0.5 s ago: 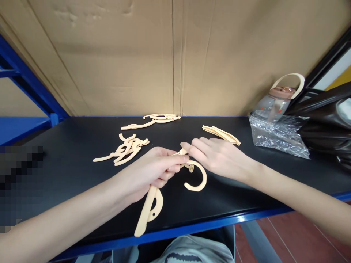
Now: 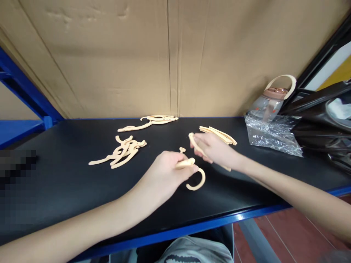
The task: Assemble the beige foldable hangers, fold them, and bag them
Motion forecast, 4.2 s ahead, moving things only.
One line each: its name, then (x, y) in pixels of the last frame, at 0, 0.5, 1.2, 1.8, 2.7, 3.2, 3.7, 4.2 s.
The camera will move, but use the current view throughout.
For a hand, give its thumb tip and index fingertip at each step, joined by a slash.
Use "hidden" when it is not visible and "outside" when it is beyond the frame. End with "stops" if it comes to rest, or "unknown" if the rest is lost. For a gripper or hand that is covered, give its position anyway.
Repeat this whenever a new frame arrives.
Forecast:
beige notched hanger end piece: (156, 200) (163, 189) (191, 179) (210, 187) (230, 197) (160, 184) (176, 187) (158, 197)
curved beige hanger arm: (206, 152) (226, 130) stops
curved beige hanger arm: (184, 164) (172, 157) (188, 147) (188, 144) (212, 140) (195, 143) (187, 147) (206, 132)
beige hanger hook: (198, 178) (200, 171) (170, 160) (163, 169) (173, 153) hidden hidden hidden
left hand: (198, 164)/(183, 173) (200, 153)/(185, 164) (178, 125)/(190, 131) (186, 148)/(182, 167) (193, 149)/(196, 158) (175, 146)/(180, 156) (184, 149)/(184, 162) (173, 156)/(173, 164)
right hand: (192, 139)/(194, 151) (219, 125)/(221, 127) (185, 146)/(182, 154) (195, 145)/(189, 146) (208, 119)/(211, 114) (202, 160)/(196, 140) (194, 149)/(189, 152) (199, 127)/(198, 137)

